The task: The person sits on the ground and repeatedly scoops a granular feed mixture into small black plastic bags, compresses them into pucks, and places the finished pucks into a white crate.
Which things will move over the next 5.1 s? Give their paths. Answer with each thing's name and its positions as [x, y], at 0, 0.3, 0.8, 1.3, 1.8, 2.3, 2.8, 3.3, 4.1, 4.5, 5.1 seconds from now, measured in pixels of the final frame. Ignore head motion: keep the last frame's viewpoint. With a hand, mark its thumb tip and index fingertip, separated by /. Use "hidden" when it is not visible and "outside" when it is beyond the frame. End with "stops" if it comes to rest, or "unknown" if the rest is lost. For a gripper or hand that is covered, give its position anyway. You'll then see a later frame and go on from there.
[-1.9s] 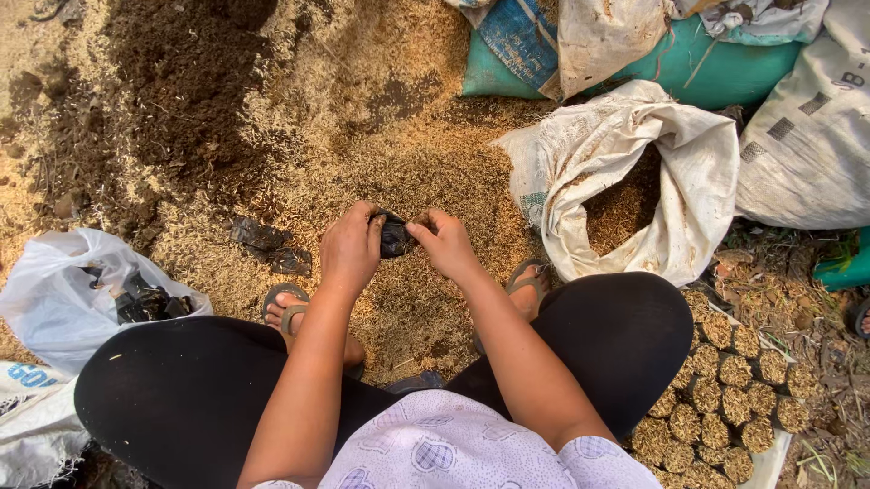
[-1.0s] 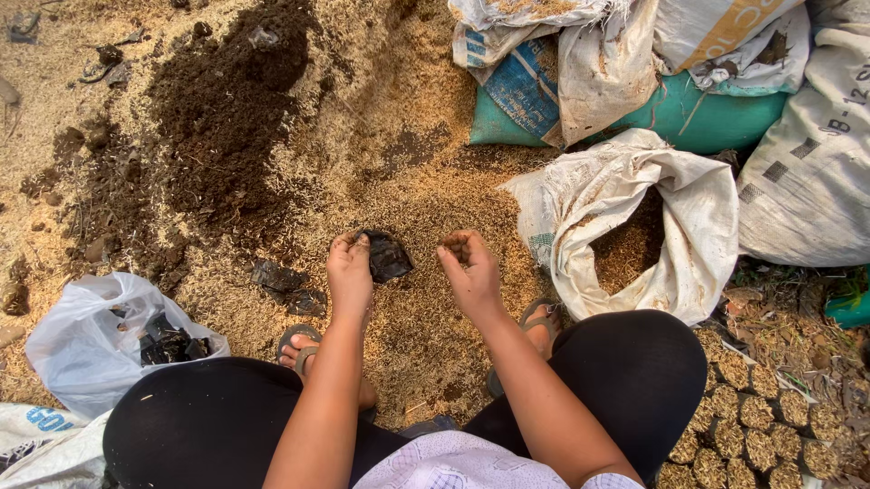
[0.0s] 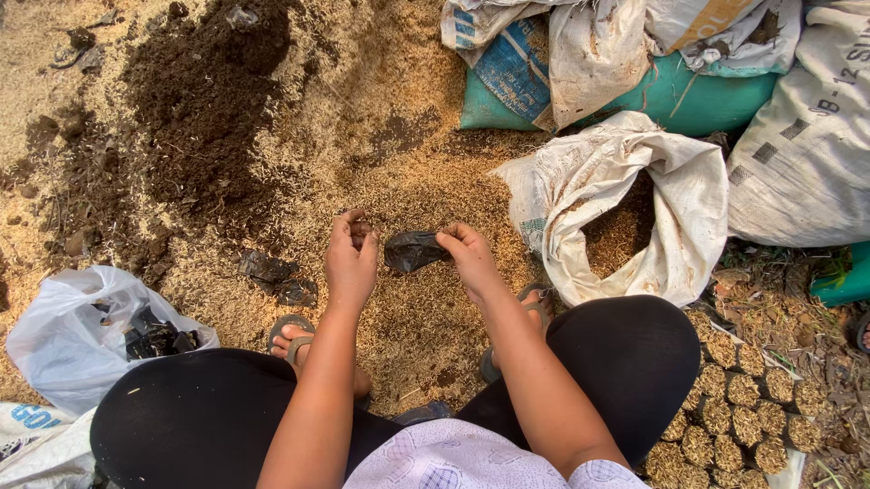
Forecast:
small black plastic bag: [413, 251] [419, 244] [363, 221] [354, 211] [355, 212] [364, 208] [400, 221] [405, 232] [423, 214] [398, 217] [391, 225]
left hand: [375, 232]/[367, 214] [418, 253]/[410, 233] [367, 233]/[355, 223] [362, 232]/[354, 225] [358, 232]/[351, 224] [358, 223]/[358, 217] [366, 235]/[364, 225] [371, 241]/[369, 230] [378, 234]/[368, 214] [380, 239]/[362, 218] [367, 234]/[362, 227]
right hand: [441, 235]/[442, 241] [433, 234]/[423, 239] [411, 258]/[417, 257] [405, 276]/[411, 267] [403, 272]/[408, 267] [677, 209]/[690, 199] unknown

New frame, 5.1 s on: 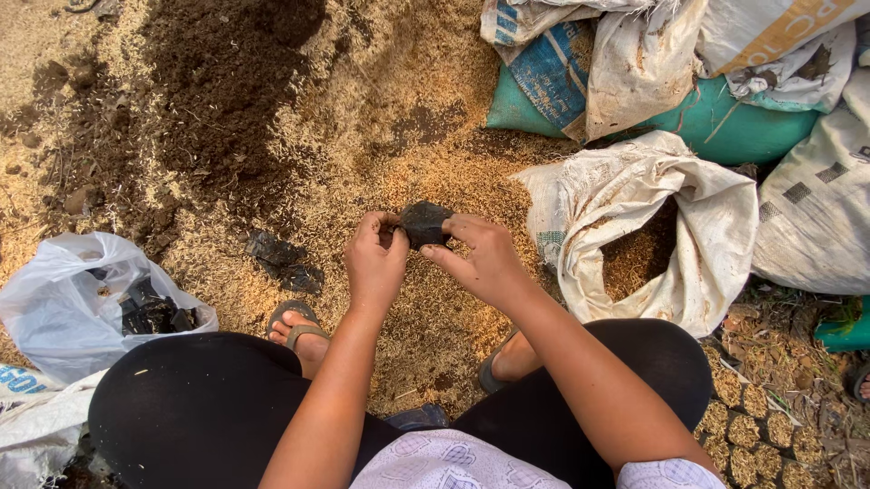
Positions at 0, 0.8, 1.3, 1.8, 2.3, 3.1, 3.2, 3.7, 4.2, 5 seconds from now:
small black plastic bag: [426, 224] [428, 233] [434, 220] [444, 227] [443, 225] [420, 258] [406, 268] [409, 269] [409, 274] [399, 271]
left hand: [398, 230]/[394, 222] [399, 229]/[395, 221] [405, 227]/[399, 223] [407, 233]/[410, 214] [408, 239]/[410, 224] [391, 256]/[386, 249] [391, 265]/[386, 257] [415, 280]/[409, 276] [400, 280]/[399, 267] [392, 284]/[399, 266]
right hand: [427, 255]/[440, 234] [425, 264]/[426, 250] [438, 248]/[432, 240] [435, 256]/[433, 243] [458, 232]/[447, 235] [423, 274]/[415, 263] [413, 278]/[407, 270] [512, 240]/[526, 240] [478, 235]/[501, 225] [421, 261]/[436, 259]

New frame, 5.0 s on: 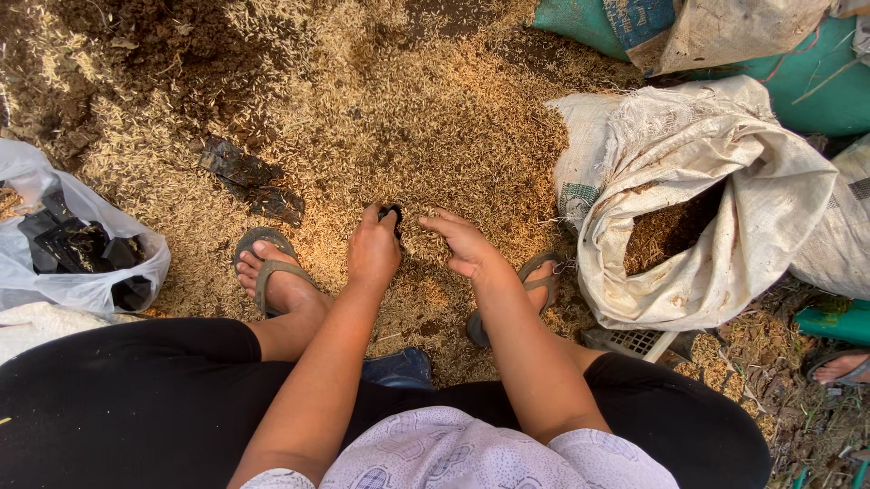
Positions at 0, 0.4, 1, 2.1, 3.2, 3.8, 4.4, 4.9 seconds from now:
small black plastic bag: [391, 220] [397, 231] [360, 174] [401, 231] [402, 228] [398, 219] [407, 221] [409, 226]
left hand: [381, 235]/[392, 214] [380, 243]/[386, 217] [350, 195]/[342, 165] [388, 232]/[373, 220] [399, 227]/[394, 209] [398, 215]/[397, 206] [405, 220]/[405, 212] [407, 222]/[394, 210]
right hand: [423, 218]/[438, 210] [421, 219]/[429, 211] [396, 169]/[399, 144] [445, 217]/[451, 192] [421, 248]/[416, 241] [459, 232]/[475, 196] [417, 244]/[417, 225] [422, 241]/[445, 224]

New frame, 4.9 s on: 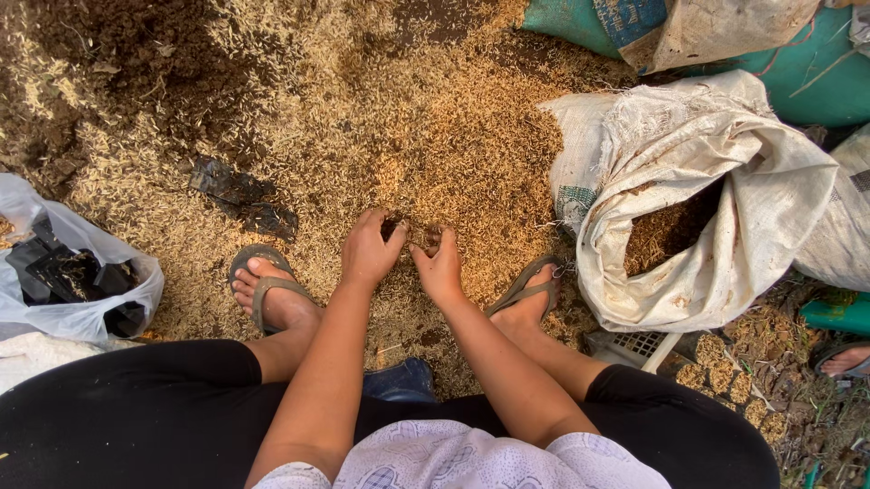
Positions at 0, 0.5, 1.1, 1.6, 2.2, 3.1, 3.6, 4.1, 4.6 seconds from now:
small black plastic bag: [400, 228] [407, 225] [411, 232] [400, 229] [403, 234] [395, 239] [388, 242] [396, 237] [393, 235]
left hand: [397, 224]/[384, 212] [399, 222]/[401, 216] [405, 228]/[401, 215] [402, 220]/[395, 211] [395, 229]/[401, 224] [377, 233]/[374, 223] [376, 235]/[375, 228] [386, 243]/[371, 228] [378, 243]/[365, 225]
right hand: [414, 243]/[436, 225] [413, 241]/[410, 229] [419, 251]/[422, 232] [411, 250]/[437, 231] [406, 254]/[404, 236] [416, 229]/[432, 213] [397, 252]/[389, 240] [399, 240]/[410, 233] [441, 247]/[448, 227]

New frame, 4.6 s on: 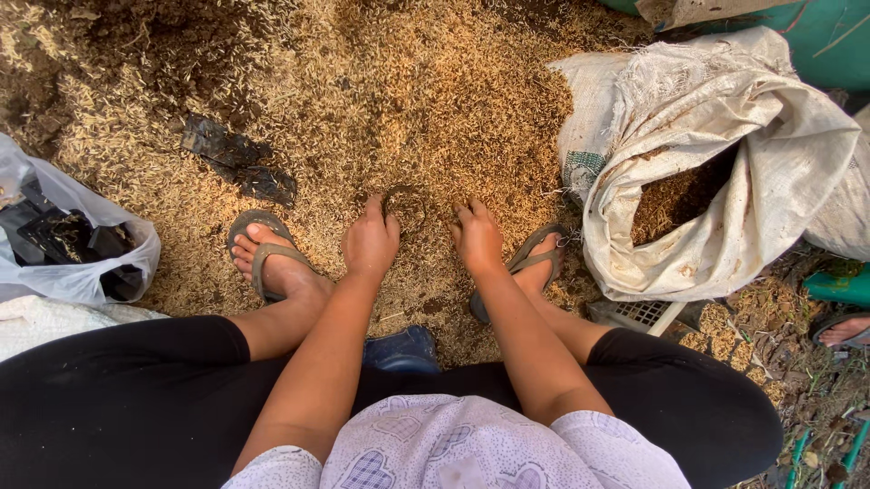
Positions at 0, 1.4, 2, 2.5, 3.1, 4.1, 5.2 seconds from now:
small black plastic bag: [404, 208] [404, 211] [480, 189] [857, 443] [661, 455] [672, 468] hidden
small black plastic bag: [268, 185] [268, 185] [268, 185] [268, 185] [268, 185] [268, 185] [340, 162]
left hand: [388, 216]/[375, 198] [391, 218]/[382, 196] [397, 196]/[387, 182] [387, 223]/[380, 210] [362, 206]/[354, 185] [374, 209]/[368, 200] [343, 164]/[331, 161]
right hand: [452, 221]/[460, 200] [403, 224]/[421, 202] [501, 186]/[513, 205] outside/[865, 472] [672, 460]/[666, 476] [697, 463]/[673, 464] [640, 266]/[653, 252]

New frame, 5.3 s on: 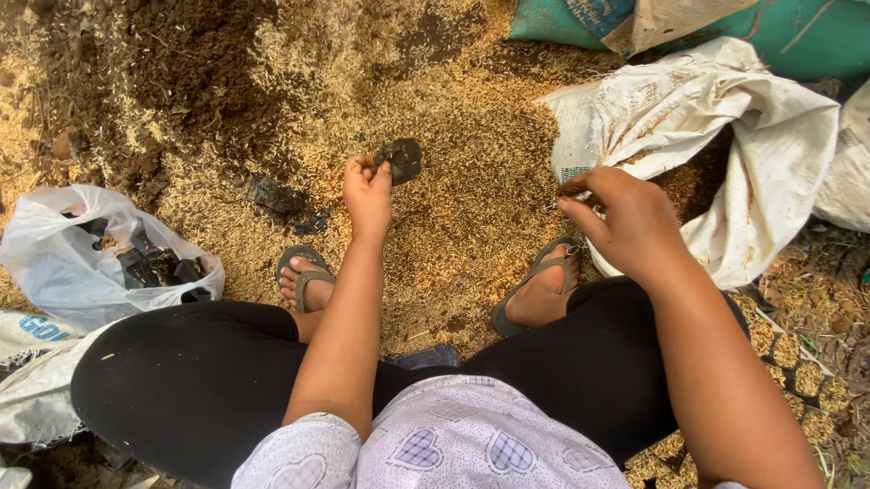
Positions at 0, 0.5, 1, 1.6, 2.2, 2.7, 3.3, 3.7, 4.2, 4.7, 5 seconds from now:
small black plastic bag: [398, 160] [456, 189] [461, 187] [465, 183] [469, 187] [486, 198] [474, 163] [474, 177] [467, 153] [491, 162] [492, 166]
left hand: [386, 166]/[375, 159] [424, 189]/[413, 191] [462, 202]/[451, 186] [452, 184]/[450, 177] [455, 184]/[458, 164] [462, 186]/[463, 172] [460, 187]/[441, 154] [451, 175]/[447, 163] [457, 173]/[452, 156] [452, 190]/[450, 155] [443, 182]/[442, 155]
right hand: [563, 204]/[570, 186] [491, 191]/[504, 184] [480, 207]/[489, 194] [483, 184]/[498, 177] [484, 193]/[483, 179] [497, 179]/[504, 171] [499, 168]/[507, 142] [503, 169]/[514, 127] [466, 214]/[457, 186] [516, 157]/[482, 151] [519, 160]/[483, 165]

